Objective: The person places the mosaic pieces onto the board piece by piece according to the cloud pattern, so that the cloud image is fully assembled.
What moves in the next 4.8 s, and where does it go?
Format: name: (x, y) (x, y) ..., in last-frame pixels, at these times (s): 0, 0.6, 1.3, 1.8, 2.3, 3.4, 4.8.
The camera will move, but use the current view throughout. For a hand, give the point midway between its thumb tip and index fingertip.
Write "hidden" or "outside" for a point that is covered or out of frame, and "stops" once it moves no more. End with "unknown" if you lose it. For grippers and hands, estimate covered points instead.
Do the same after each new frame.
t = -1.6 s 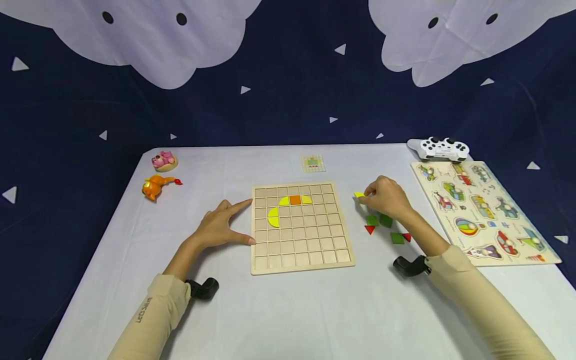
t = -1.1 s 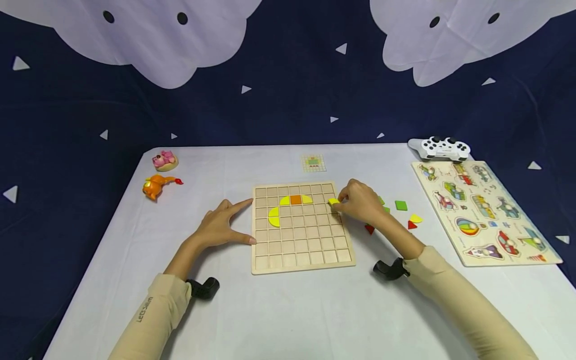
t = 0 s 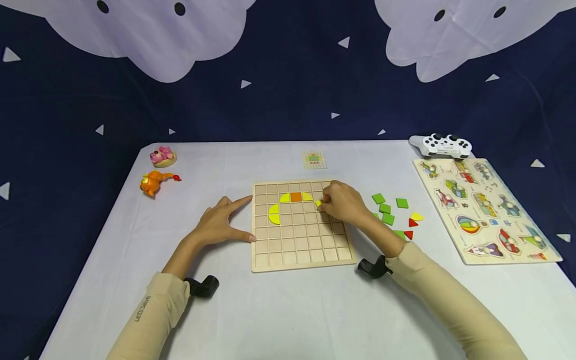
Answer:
yellow quarter-circle tile: (417, 217) (417, 217) (417, 217) (416, 217) (416, 218) hidden (332, 216)
right hand: (325, 209) (322, 211) (343, 202) (398, 205) (420, 216) (411, 217) (333, 220)

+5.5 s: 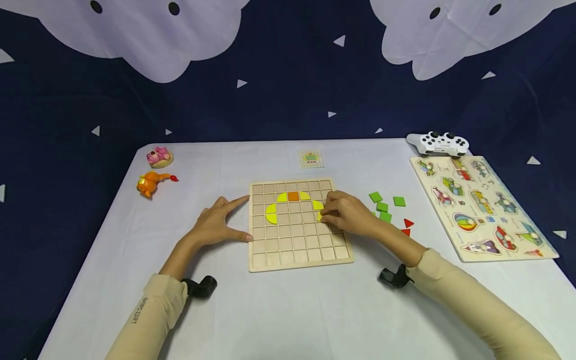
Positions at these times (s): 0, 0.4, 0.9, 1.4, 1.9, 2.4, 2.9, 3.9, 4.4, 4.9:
green square tile: (375, 197) (375, 197) (375, 197) (375, 197) (375, 197) (375, 197) (375, 197) (372, 197) (352, 197) (331, 198)
right hand: (322, 219) (322, 218) (320, 218) (321, 217) (322, 218) (339, 204) (371, 197) (374, 200) (355, 198) (334, 200)

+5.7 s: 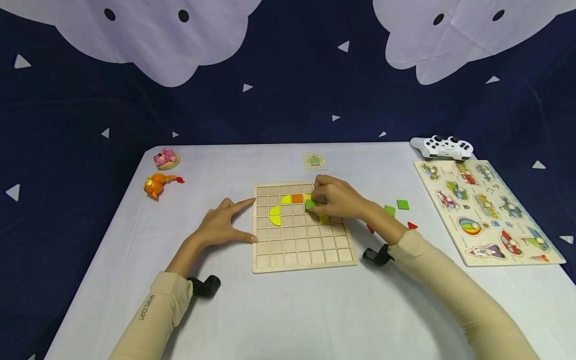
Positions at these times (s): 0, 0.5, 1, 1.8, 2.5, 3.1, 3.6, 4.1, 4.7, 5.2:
green square tile: (311, 204) (296, 209) (290, 210) stops
green square tile: (374, 220) (374, 220) (374, 220) (374, 220) (374, 219) (374, 219) (373, 217) (347, 211) (319, 210) (306, 209)
right hand: (312, 207) (297, 211) (293, 212) (288, 212) (337, 207) (376, 220) (377, 219) (352, 213) (323, 213) (311, 212)

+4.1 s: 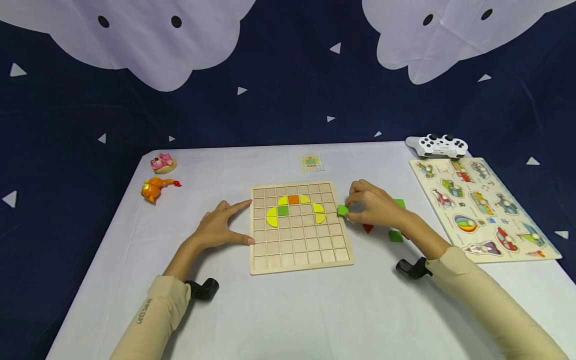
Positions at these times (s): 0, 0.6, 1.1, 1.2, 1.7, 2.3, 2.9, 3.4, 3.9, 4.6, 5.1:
green square tile: (343, 211) (314, 211) (301, 210) (299, 210) (297, 210) stops
right hand: (348, 213) (318, 213) (307, 213) (304, 212) (302, 213) (301, 213) (299, 213) (320, 204) (371, 200) (403, 205) (403, 206)

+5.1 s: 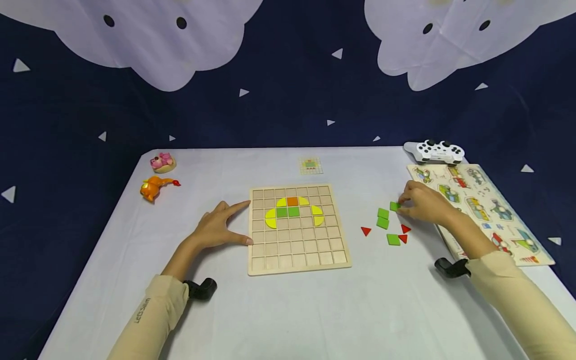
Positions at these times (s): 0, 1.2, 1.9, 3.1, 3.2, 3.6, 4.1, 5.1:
green square tile: (395, 206) (344, 205) (319, 209) (305, 210) stops
right hand: (400, 209) (350, 208) (323, 212) (312, 213) (311, 213) (316, 205) (357, 204) (385, 214)

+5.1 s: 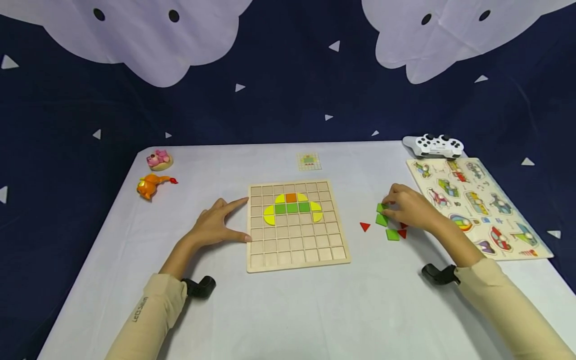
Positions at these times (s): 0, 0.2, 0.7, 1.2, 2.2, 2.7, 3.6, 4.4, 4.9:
green square tile: (382, 208) (382, 207) (362, 205) (333, 205) (287, 218) (280, 219) stops
right hand: (383, 209) (383, 209) (364, 207) (335, 208) (288, 221) (283, 223) (296, 215) (370, 217) (384, 222)

